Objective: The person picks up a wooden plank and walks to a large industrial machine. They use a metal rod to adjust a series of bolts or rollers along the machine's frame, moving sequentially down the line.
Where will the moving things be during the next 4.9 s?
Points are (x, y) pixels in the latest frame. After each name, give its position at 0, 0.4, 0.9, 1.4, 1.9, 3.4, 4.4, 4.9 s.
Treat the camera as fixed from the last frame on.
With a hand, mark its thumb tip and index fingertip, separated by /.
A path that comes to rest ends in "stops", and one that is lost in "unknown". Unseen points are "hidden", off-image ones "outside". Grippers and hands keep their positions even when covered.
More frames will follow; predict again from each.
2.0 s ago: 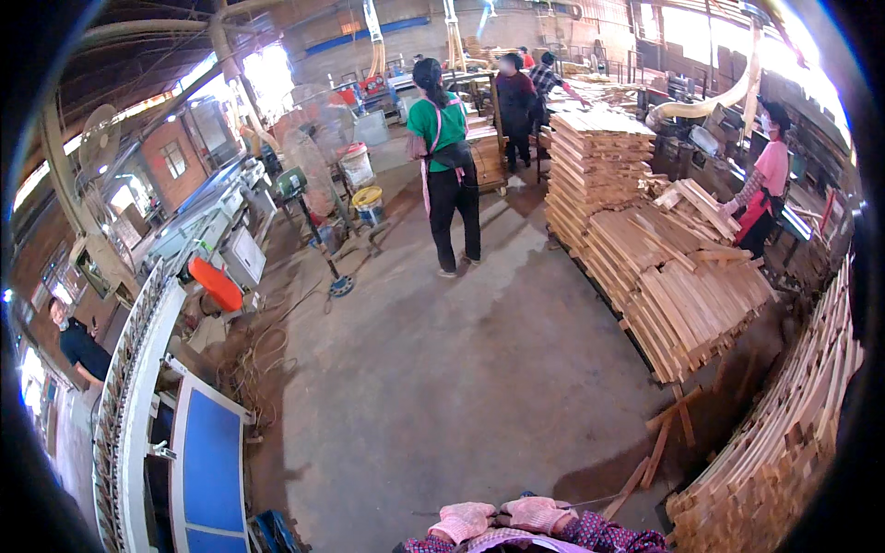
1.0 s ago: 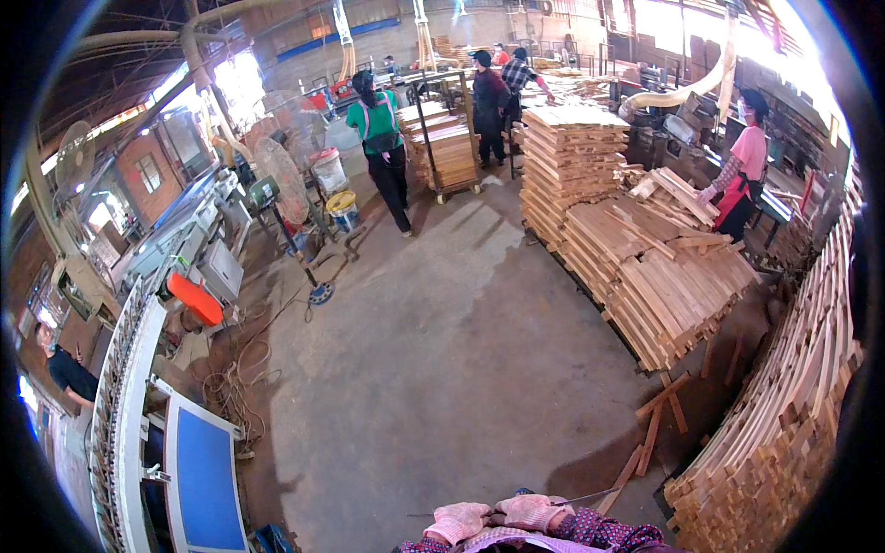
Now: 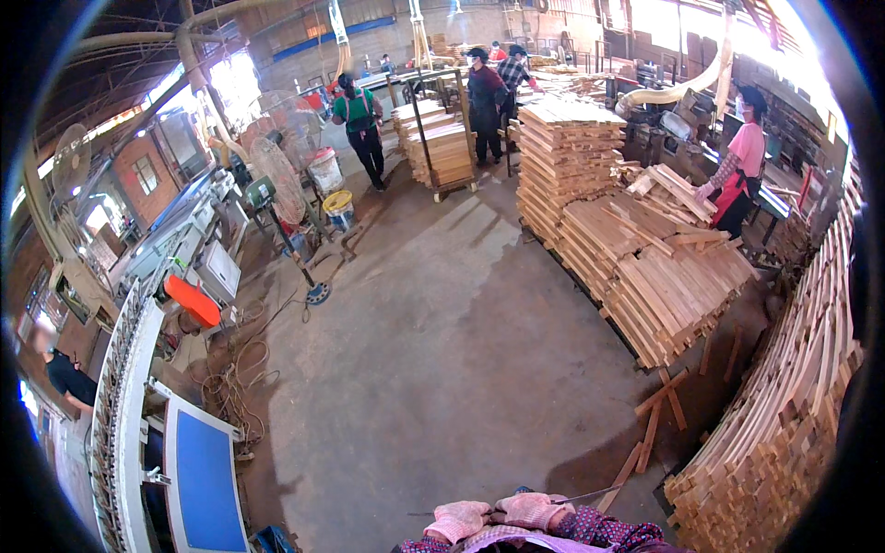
long flat metal rod: (514, 507) (517, 509) (519, 511) (520, 511) (520, 510) (453, 456) hidden hidden
left hand: (491, 520)/(486, 515) (495, 520)/(489, 514) (495, 522)/(489, 516) (496, 521)/(490, 516) (496, 522)/(490, 515) (460, 516)/(448, 504) unknown
right hand: (493, 519)/(500, 514) (495, 518)/(502, 514) (500, 521)/(501, 515) (499, 521)/(505, 514) (499, 520)/(505, 515) (444, 491)/(439, 486) outside unknown

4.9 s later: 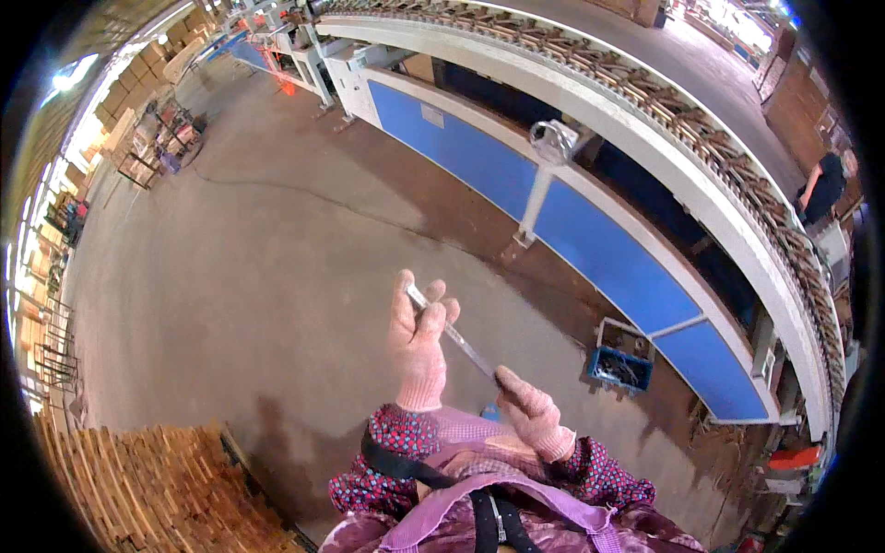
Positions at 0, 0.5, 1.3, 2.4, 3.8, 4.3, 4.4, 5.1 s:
long flat metal rod: (456, 339) (362, 220) (345, 97) (438, 34) (461, 40) stops
left hand: (430, 308)/(412, 278) (321, 182)/(329, 181) (321, 78)/(326, 82) (429, 26)/(433, 21) (457, 31)/(466, 27) stops
right hand: (503, 403)/(502, 373) (399, 268)/(400, 255) (357, 115)/(362, 107) (425, 42)/(434, 44) (439, 45)/(449, 44) (446, 47)/(456, 49) stops

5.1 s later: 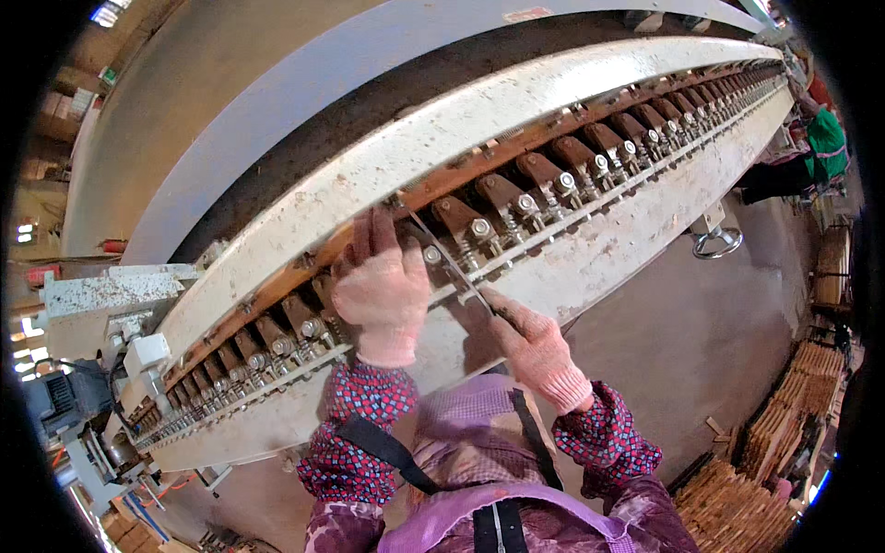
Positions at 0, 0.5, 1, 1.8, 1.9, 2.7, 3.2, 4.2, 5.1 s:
long flat metal rod: (449, 260) (460, 258) (467, 296) (519, 345) (513, 340) (505, 338) (501, 335) (499, 346) (481, 364)
left hand: (409, 241)/(377, 205) (414, 249)/(396, 219) (450, 271)/(381, 246) (419, 235)/(388, 231) (415, 234)/(382, 225) (416, 228)/(369, 194) (412, 236)/(371, 196) (410, 233)/(371, 195) (395, 213)/(355, 185)
right hand: (493, 323)/(485, 293) (508, 328)/(501, 292) (499, 349)/(495, 318) (589, 481)/(587, 459) (590, 479)/(586, 458) (582, 484)/(579, 463) (578, 493)/(578, 472) (566, 501)/(565, 479) (539, 465)/(541, 443)

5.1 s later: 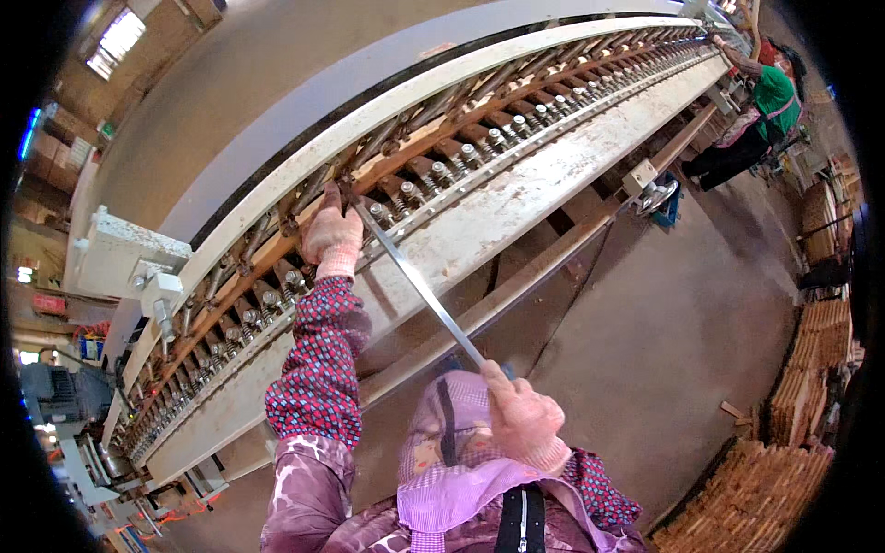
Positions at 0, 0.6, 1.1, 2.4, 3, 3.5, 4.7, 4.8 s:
long flat metal rod: (426, 290) (438, 272) (446, 266) (443, 264) (435, 264) (439, 269) (411, 246) (420, 243)
right hand: (499, 395)/(494, 367) (523, 373)/(512, 342) (537, 368)/(530, 341) (531, 362)/(523, 333) (519, 364)/(514, 339) (524, 360)/(516, 339) (470, 314)/(459, 297) (487, 311)/(473, 294)

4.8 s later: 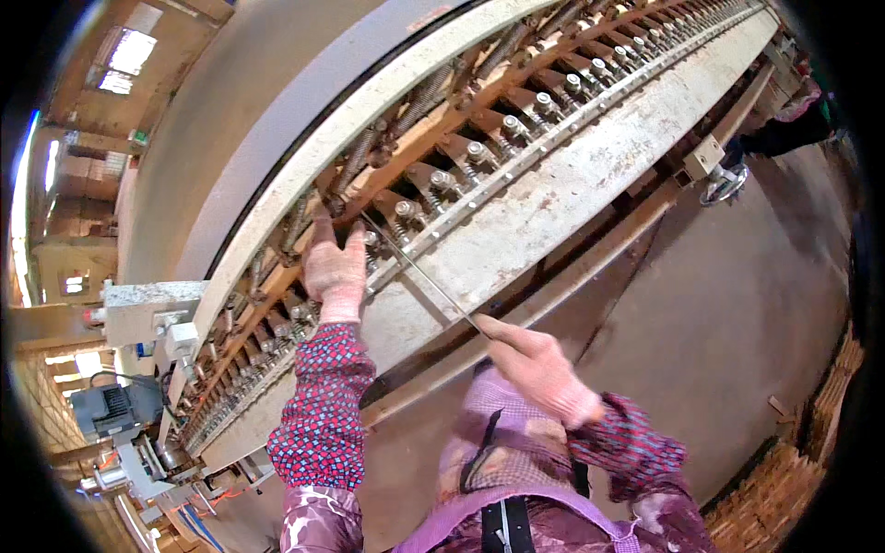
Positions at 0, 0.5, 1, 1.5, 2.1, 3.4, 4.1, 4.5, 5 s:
long flat metal rod: (420, 274) (430, 285) (457, 291) (458, 319) (459, 306) (482, 299) (475, 295) (487, 296) (490, 298)
left hand: (357, 226)/(318, 208) (358, 228)/(318, 209) (362, 226)/(323, 208) (419, 258)/(348, 242) (392, 234)/(380, 230) (390, 233)/(380, 239) (402, 235)/(390, 236) (413, 244)/(395, 241) (409, 245)/(392, 242)
right hand: (498, 354)/(486, 328) (545, 400)/(520, 389) (561, 374)/(542, 381) (550, 409)/(551, 381) (568, 432)/(555, 399) (580, 437)/(568, 403) (591, 428)/(564, 390) (605, 425)/(576, 389) (608, 423)/(579, 385)

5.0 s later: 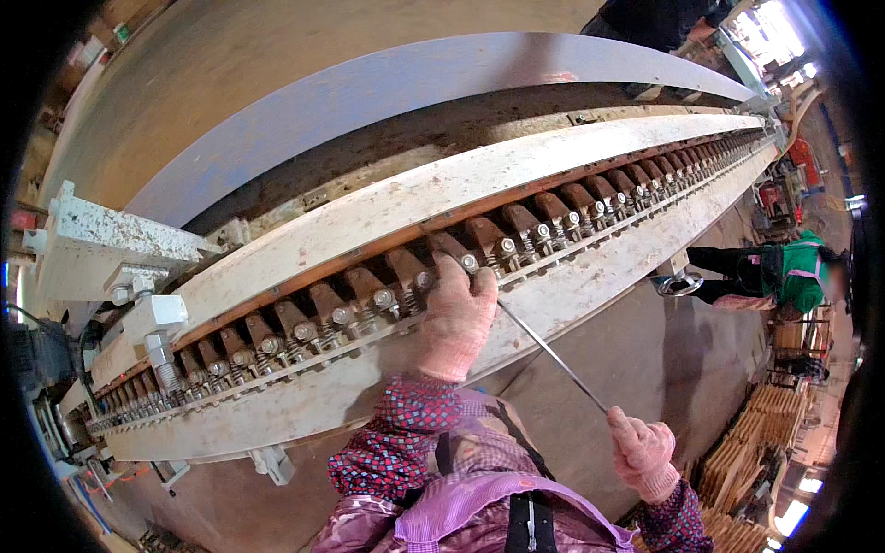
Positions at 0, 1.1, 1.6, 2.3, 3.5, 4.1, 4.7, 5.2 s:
long flat metal rod: (535, 337) (504, 339) (520, 364) (542, 318) (523, 307) (523, 307) (510, 312) (524, 317)
left hand: (475, 272)/(443, 260) (452, 249)/(453, 269) (478, 267)/(460, 251) (483, 206)/(440, 193) (487, 198)/(452, 169) (482, 199)/(447, 183) (477, 183)/(441, 180) (476, 191)/(439, 174)
right hand: (620, 439)/(613, 411) (571, 448)/(567, 413) (589, 467)/(591, 438) (590, 415)/(588, 394) (554, 419)/(559, 398) (561, 412)/(566, 393) (530, 408)/(533, 387) (537, 411)/(542, 390)

